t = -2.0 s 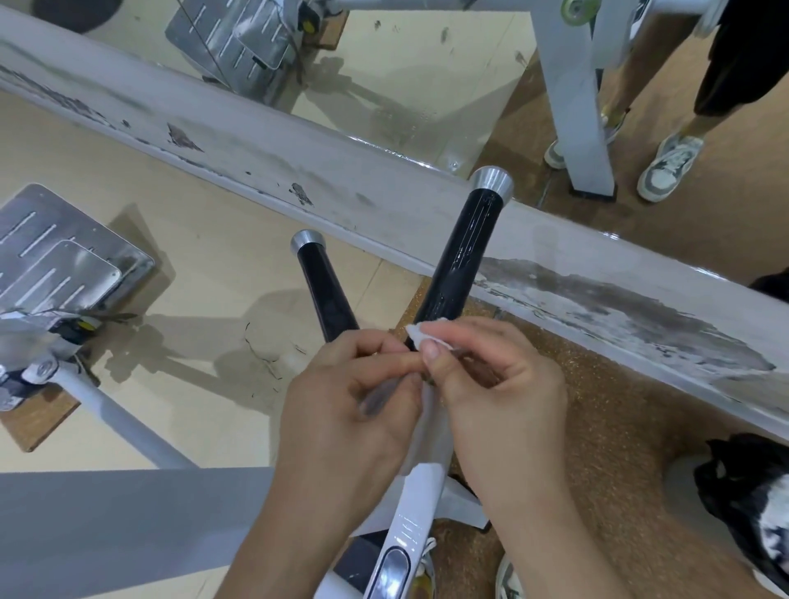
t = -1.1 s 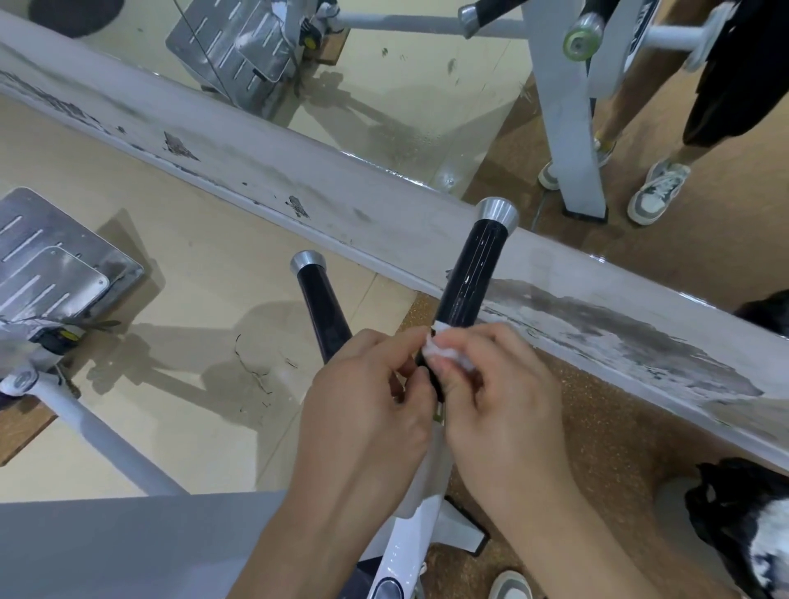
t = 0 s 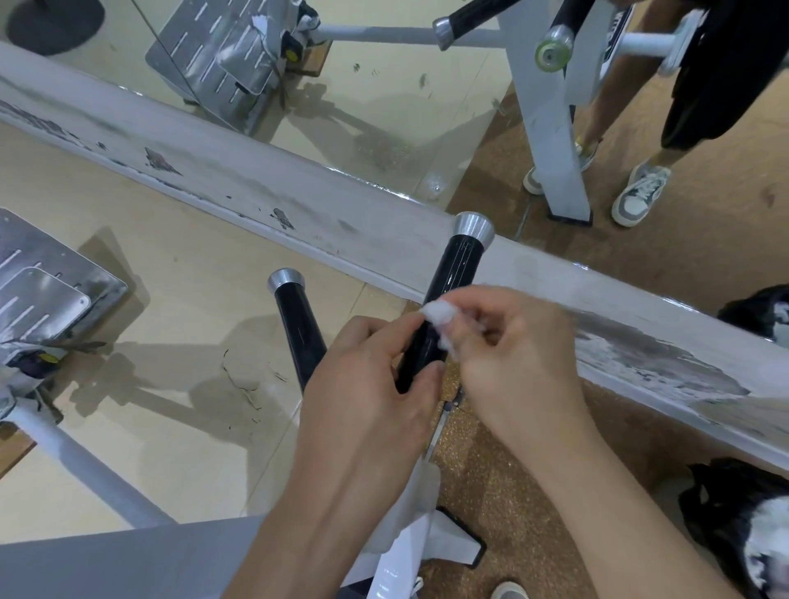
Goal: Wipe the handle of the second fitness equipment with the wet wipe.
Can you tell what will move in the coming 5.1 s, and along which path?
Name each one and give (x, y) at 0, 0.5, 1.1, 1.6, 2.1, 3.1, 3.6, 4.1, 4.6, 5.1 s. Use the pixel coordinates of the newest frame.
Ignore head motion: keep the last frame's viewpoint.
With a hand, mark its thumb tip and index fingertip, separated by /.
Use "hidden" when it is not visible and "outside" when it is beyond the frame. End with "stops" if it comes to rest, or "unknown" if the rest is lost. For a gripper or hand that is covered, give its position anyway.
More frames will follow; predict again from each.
small white wet wipe: (439, 315) (464, 258) (451, 261) (463, 215) (444, 254) (459, 227) (446, 213) (435, 258) (431, 269) (426, 272)
left hand: (443, 361)/(460, 320) (438, 349)/(450, 312) (450, 327)/(460, 298) (451, 323)/(451, 272) (440, 276)/(449, 210) (466, 222)/(460, 231) (443, 205)/(453, 211) (448, 234)/(448, 247) (453, 233)/(443, 247) (436, 261)/(438, 258)
right hand: (434, 316)/(421, 314) (468, 254)/(459, 248) (456, 264)/(444, 258) (462, 213)/(455, 205) (448, 245)/(440, 232) (478, 277)/(463, 233) (438, 294)/(468, 220) (438, 302)/(469, 232) (442, 305)/(464, 248) (444, 316)/(456, 253)

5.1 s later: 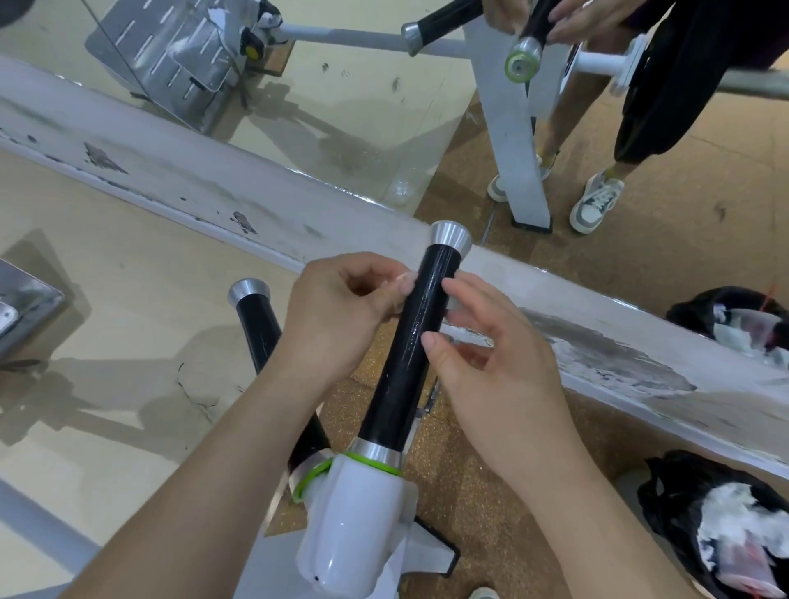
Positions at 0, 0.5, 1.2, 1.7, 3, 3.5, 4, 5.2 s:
small white wet wipe: (404, 284) (427, 250) (399, 301) (384, 392) (419, 476) (420, 440) (431, 411) (441, 367)
left hand: (414, 272)/(417, 270) (437, 250)/(439, 250) (401, 308)/(409, 303) (375, 380)/(392, 384) (405, 482)/(456, 409) (367, 451)/(414, 390) (404, 407)/(412, 358) (441, 369)/(427, 307)
right hand: (424, 331)/(435, 265) (431, 335)/(434, 271) (388, 414)/(419, 299) (394, 418)/(411, 319) (406, 479)/(409, 455) (415, 432)/(417, 424) (416, 412)/(436, 406) (424, 365)/(441, 364)

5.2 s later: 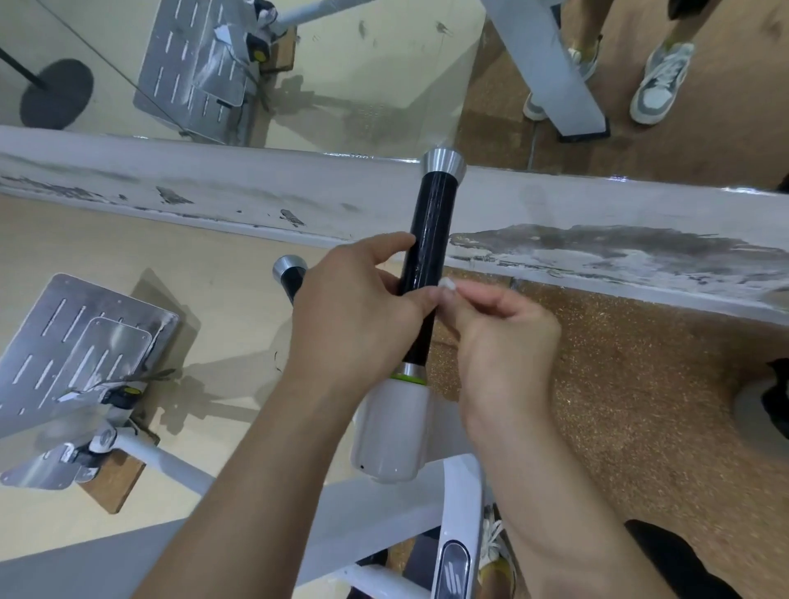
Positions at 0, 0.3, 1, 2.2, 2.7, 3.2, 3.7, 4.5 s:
small white wet wipe: (446, 285) (448, 278) (454, 217) (442, 149) (432, 147) (405, 146) (321, 264) (320, 383)
left hand: (443, 286)/(422, 233) (436, 258)/(418, 224) (443, 217)/(434, 201) (434, 175)/(439, 134) (435, 149)/(438, 129) (398, 130)/(408, 118) (305, 209)/(299, 271) (343, 371)/(346, 353)
right hand: (434, 288)/(442, 280) (437, 277)/(444, 270) (450, 219)/(455, 203) (436, 133)/(434, 148) (445, 168)/(428, 175) (410, 146)/(407, 129) (344, 225)/(335, 219) (317, 363)/(320, 367)

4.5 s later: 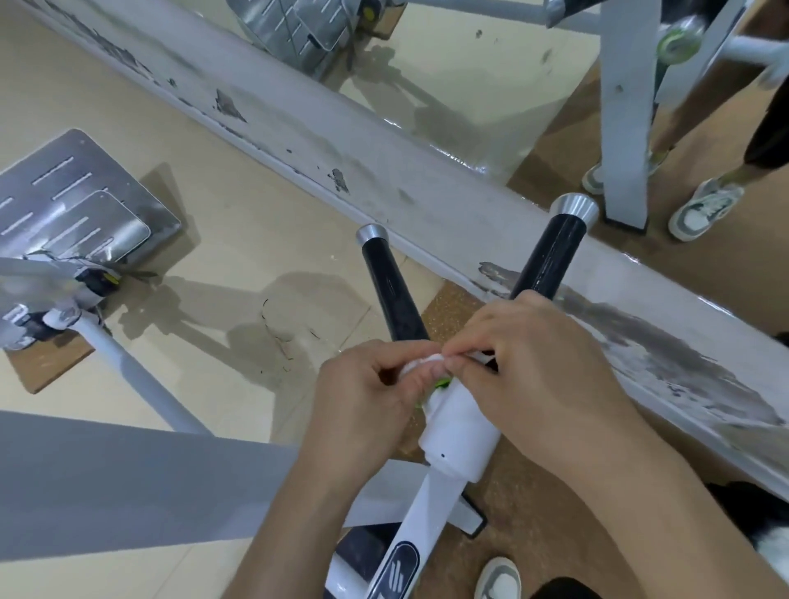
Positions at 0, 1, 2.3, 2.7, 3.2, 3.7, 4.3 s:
small white wet wipe: (425, 364) (390, 343) (396, 310) (375, 295) (378, 290) (365, 252) (380, 258)
left hand: (451, 362)/(461, 347) (423, 334)/(416, 344) (390, 317)/(386, 299) (374, 308)/(373, 285) (391, 297)/(364, 259) (377, 291)/(363, 254) (362, 251)/(371, 230)
right hand: (435, 346)/(425, 349) (437, 335)/(415, 331) (386, 318)/(387, 299) (372, 287)/(370, 288) (380, 287)/(371, 288) (371, 246)/(363, 250) (370, 259)/(367, 264)

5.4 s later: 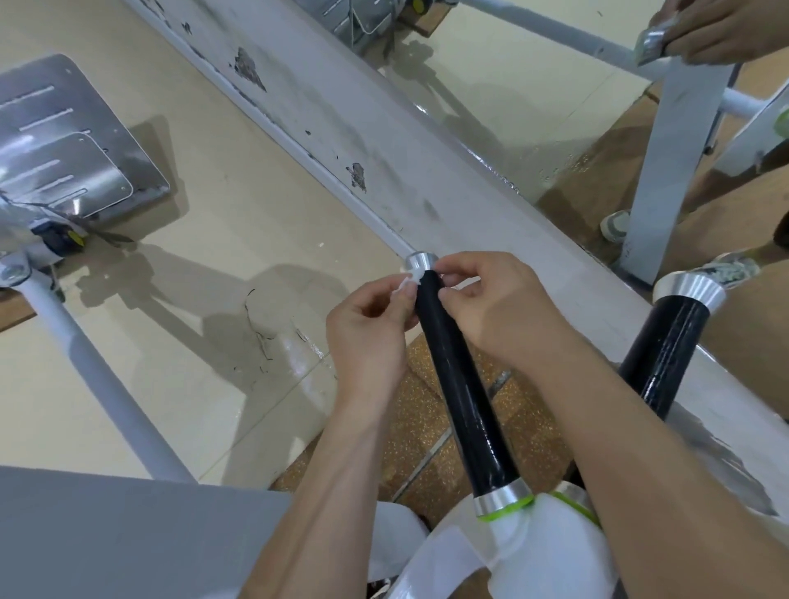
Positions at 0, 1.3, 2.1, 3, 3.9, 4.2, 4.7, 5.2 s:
small white wet wipe: (413, 278) (422, 337) (437, 392) (496, 460) (531, 447) (501, 422) (489, 389) (482, 380)
left hand: (409, 288)/(414, 281) (418, 340)/(427, 342) (432, 403)/(441, 399) (485, 458)/(498, 447) (524, 428)/(531, 414) (480, 414)/(490, 403) (467, 416)/(480, 408) (463, 413)/(479, 396)
right hand: (444, 286)/(424, 266) (472, 333)/(445, 333) (497, 396)/(459, 364) (577, 482)/(529, 440) (539, 419)/(535, 416) (503, 431)/(530, 447) (500, 407)/(489, 394) (488, 367)/(494, 375)

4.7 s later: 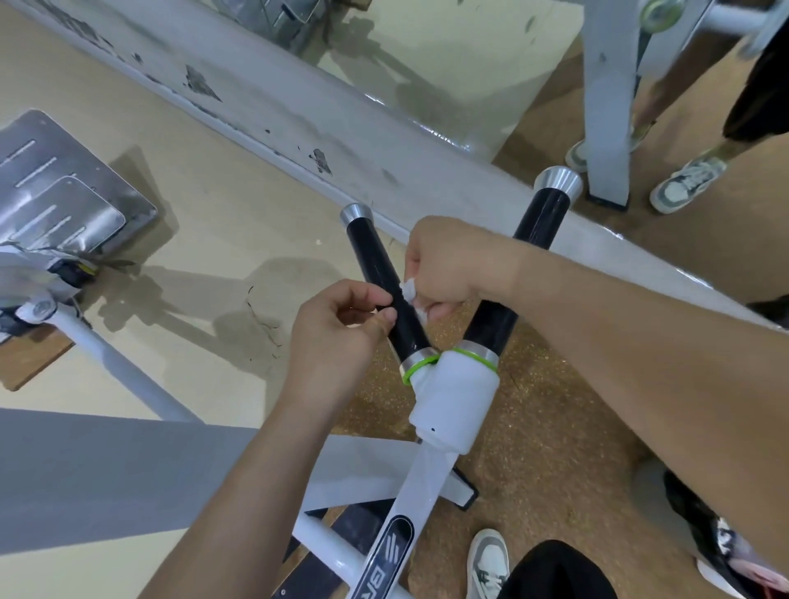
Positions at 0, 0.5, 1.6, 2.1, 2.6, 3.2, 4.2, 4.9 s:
small white wet wipe: (411, 294) (402, 287) (384, 252) (379, 222) (348, 204) (322, 237) (357, 268) (365, 264)
left hand: (389, 313)/(390, 300) (387, 312)/(392, 294) (383, 289)/(376, 252) (386, 292)/(374, 250) (352, 228)/(343, 189) (319, 219)/(320, 228) (347, 245)/(353, 281) (348, 236)/(351, 262)
right hand: (419, 304)/(414, 299) (406, 277)/(409, 280) (383, 254)/(380, 246) (380, 226)/(383, 219) (349, 206)/(346, 201) (383, 212)/(365, 213) (373, 240)/(363, 230) (406, 273)/(403, 286)

